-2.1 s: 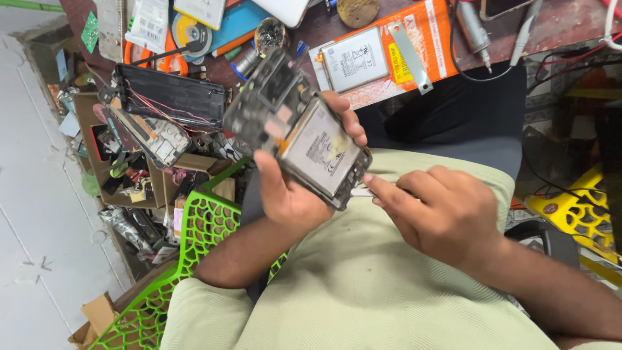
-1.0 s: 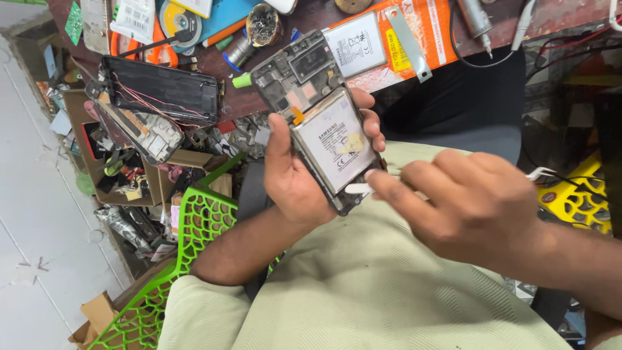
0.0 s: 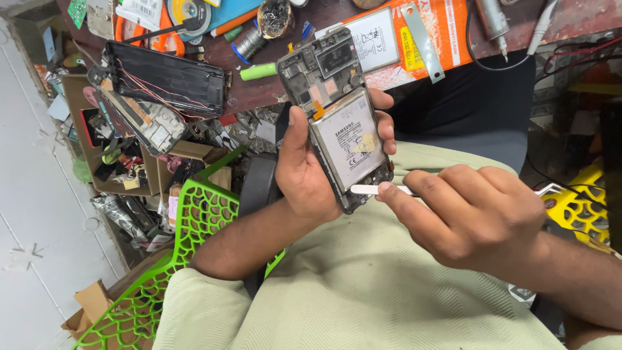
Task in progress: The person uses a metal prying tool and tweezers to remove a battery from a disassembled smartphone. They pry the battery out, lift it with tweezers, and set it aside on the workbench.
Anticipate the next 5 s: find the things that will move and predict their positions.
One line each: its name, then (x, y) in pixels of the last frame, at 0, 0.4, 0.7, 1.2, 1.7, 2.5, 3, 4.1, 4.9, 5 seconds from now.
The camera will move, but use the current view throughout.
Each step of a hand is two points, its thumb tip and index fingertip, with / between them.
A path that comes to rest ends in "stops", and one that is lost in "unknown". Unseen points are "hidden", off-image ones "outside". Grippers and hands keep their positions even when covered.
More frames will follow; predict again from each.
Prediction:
opened smartphone with battery: (336, 119) (340, 117) (334, 113) (378, 117) (311, 123) (312, 126) (362, 125) (392, 141) (347, 119) (344, 118)
metal tweezers: (452, 192) (452, 192) (454, 191) (469, 192) (411, 193) (416, 186) (484, 198) (453, 175) (446, 194) (446, 190)
left hand: (285, 107)/(376, 112) (299, 115)/(370, 117) (297, 119)/(361, 99) (336, 123)/(398, 112) (268, 154)/(342, 97) (283, 164)/(335, 96) (325, 180)/(401, 105) (314, 156)/(430, 119) (262, 117)/(362, 75) (263, 125)/(361, 78)
right hand: (400, 190)/(388, 179) (388, 187)/(390, 180) (391, 185)/(396, 182) (405, 191)/(408, 191) (404, 189)/(399, 183) (410, 187)/(397, 176) (453, 200)/(433, 182) (474, 173)/(465, 167) (427, 202)/(400, 183) (428, 201)/(399, 181)

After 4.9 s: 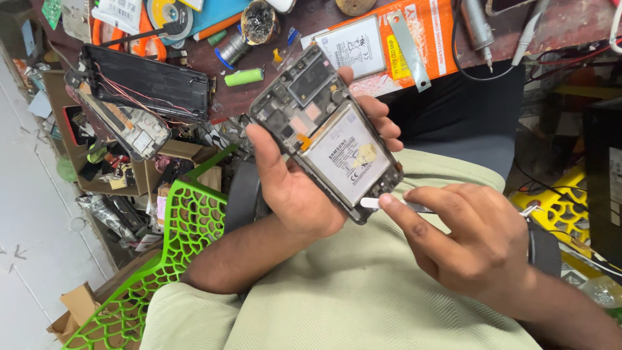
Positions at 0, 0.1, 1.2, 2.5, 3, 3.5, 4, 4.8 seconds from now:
opened smartphone with battery: (328, 134) (326, 133) (379, 180) (353, 289) (326, 169) (340, 138) (350, 211) (334, 202)
metal tweezers: (428, 209) (428, 205) (436, 188) hidden (396, 199) (395, 198) (395, 191) (391, 208)
left hand: (242, 132)/(345, 90) (243, 141)/(344, 92) (306, 249)/(396, 106) (272, 333)/(415, 213) (229, 216)/(371, 125) (237, 146)/(368, 83) (275, 278)/(406, 156) (251, 264)/(366, 148)
right hand: (409, 215)/(382, 198) (411, 215)/(381, 195) (424, 194)/(404, 170) (405, 210)/(399, 214) (398, 211)/(391, 218) (398, 211)/(392, 215) (398, 206)/(388, 216) (400, 223)/(393, 232)

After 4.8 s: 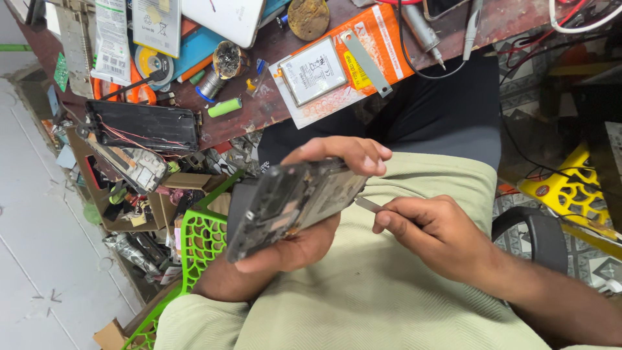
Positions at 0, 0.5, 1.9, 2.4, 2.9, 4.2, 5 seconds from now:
opened smartphone with battery: (296, 204) (321, 231) (309, 144) (309, 142) (307, 179) (293, 158) (267, 135)
metal tweezers: (375, 208) (372, 207) (371, 203) (371, 203) (370, 195) (365, 203) (394, 175)
left hand: (232, 270)/(313, 152) (264, 290)/(349, 169) (225, 159)/(319, 94) (225, 158)/(322, 100) (241, 235)/(321, 127) (209, 191)/(314, 130) (254, 177)/(271, 87)
right hand: (385, 221)/(381, 231) (377, 219)/(376, 224) (375, 217)/(376, 228) (375, 217)/(376, 222) (377, 207)/(376, 223) (364, 214)/(373, 234) (390, 195)/(401, 211)

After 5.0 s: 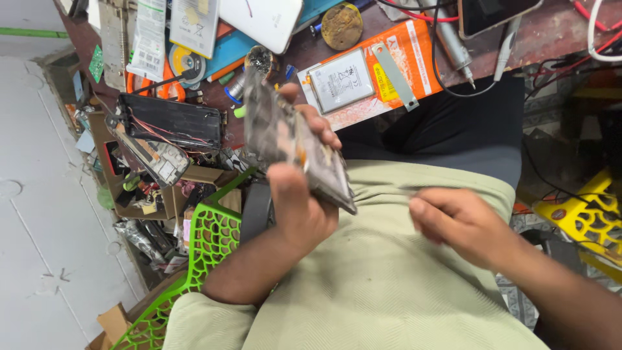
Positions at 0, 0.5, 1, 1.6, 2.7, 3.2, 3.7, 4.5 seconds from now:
opened smartphone with battery: (296, 146) (376, 121) (374, 123) (385, 128) (398, 129) (330, 145) (330, 159) (330, 171)
metal tweezers: (413, 191) (485, 183) (484, 192) (478, 182) (462, 168) (412, 253) (506, 172) hidden
left hand: (284, 188)/(302, 97) (335, 130)/(346, 114) (327, 140)/(346, 133) (341, 154)/(357, 123) (373, 171)/(383, 155) (302, 171)/(333, 98) (257, 141)/(377, 133) (255, 123)/(354, 145)
right hand: (407, 210)/(417, 227) (454, 189)/(435, 167) (457, 200)/(437, 173) (450, 187)/(434, 164) (443, 167)/(421, 163) (400, 212)/(399, 199) (490, 185)/(480, 139) (533, 225)/(557, 205)

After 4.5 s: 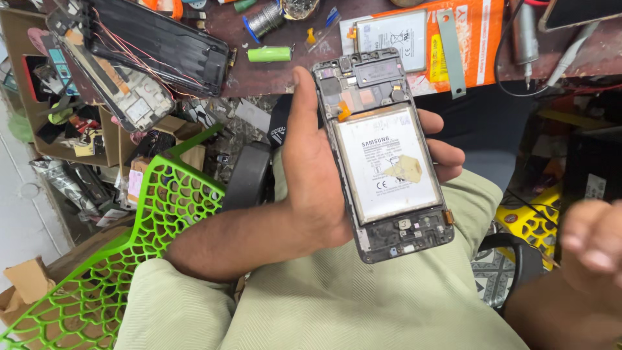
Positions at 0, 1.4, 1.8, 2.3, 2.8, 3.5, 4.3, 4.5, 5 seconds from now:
opened smartphone with battery: (381, 156) (350, 142) (348, 140) (356, 134) (368, 165) (397, 188) (457, 263) (463, 231) (332, 97)
metal tweezers: hidden (431, 269) (434, 268) (443, 285) outside outside outside outside (503, 127)
left hand: (290, 76)/(426, 131) (279, 87)/(391, 118) (278, 100)/(389, 117) (275, 103)/(382, 75) (271, 159)/(406, 102) (320, 233)/(444, 160) (414, 327)/(480, 203) (399, 280)/(478, 175) (242, 70)/(360, 46)
right hand: (567, 244)/(595, 228) (402, 231)/(423, 247) (409, 229)/(427, 243) (415, 237)/(425, 252) (522, 295)/(527, 260) (510, 253)/(519, 226) (455, 232)/(549, 247) (504, 225)/(589, 242) (475, 152)/(481, 134)

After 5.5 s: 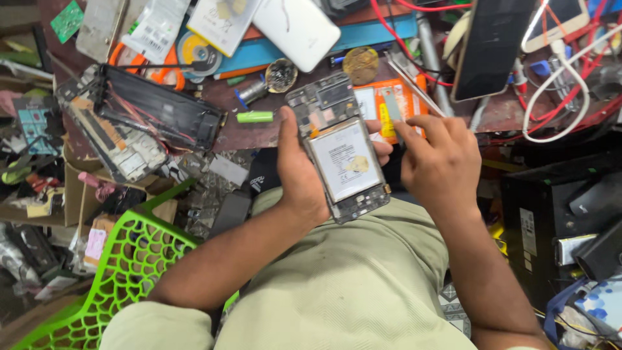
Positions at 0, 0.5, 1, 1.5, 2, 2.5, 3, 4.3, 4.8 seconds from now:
opened smartphone with battery: (338, 148) (339, 142) (326, 135) (309, 141) (297, 155) (285, 174) (287, 201) (278, 261) (289, 264)
flat metal prying strip: (395, 112) (404, 110) (460, 137) (375, 217) (357, 219) (342, 224) (362, 264) (362, 275) (374, 271)
left hand: (278, 110)/(373, 122) (277, 108)/(369, 119) (264, 117)/(340, 91) (267, 157)/(312, 94) (264, 200)/(291, 104) (253, 247)/(279, 111) (250, 290)/(290, 131) (280, 319)/(244, 243) outside/(269, 250)
right hand: (413, 141)/(404, 120) (408, 138)/(411, 127) (492, 152)/(494, 143) (408, 223)/(418, 213) (363, 242)/(369, 229) (359, 239)/(357, 230) (354, 257)/(351, 245) (351, 257)/(346, 254) (348, 250)/(351, 253)

